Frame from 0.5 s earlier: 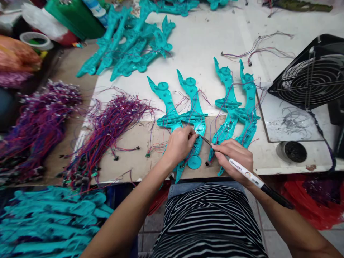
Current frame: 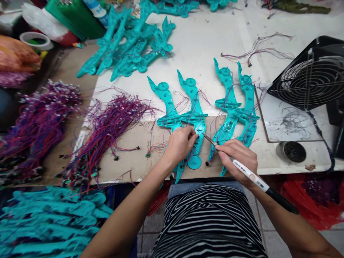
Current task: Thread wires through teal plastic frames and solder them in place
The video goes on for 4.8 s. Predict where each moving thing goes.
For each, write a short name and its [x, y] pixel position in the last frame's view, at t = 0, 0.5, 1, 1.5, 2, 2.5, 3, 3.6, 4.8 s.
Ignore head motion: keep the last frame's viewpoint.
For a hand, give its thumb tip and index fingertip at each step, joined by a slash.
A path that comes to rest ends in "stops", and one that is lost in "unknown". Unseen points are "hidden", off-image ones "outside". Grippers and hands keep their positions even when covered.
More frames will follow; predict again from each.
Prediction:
white soldering iron with black cord: [243, 169] [256, 168] [272, 169] [280, 173] [283, 172] [280, 167] [276, 163] [272, 156] [283, 161]
thin red and blue wire with connector: [212, 136] [212, 136] [216, 135] [219, 133] [224, 135] [228, 123] [230, 122] [232, 120] [234, 119]
left hand: [195, 135]/[195, 138] [195, 135]/[194, 139] [225, 130]/[221, 126] [227, 137]/[221, 135] [226, 130]/[225, 131] [223, 126]/[224, 129] [227, 123]/[226, 125] [229, 120]/[228, 122] [230, 120]/[229, 122]
right hand: [220, 152]/[213, 150] [236, 154]/[234, 139] [252, 152]/[250, 138] [259, 156]/[256, 141] [261, 155]/[259, 141] [259, 151]/[256, 138] [254, 143]/[248, 138] [253, 139]/[247, 134] [262, 143]/[258, 136]

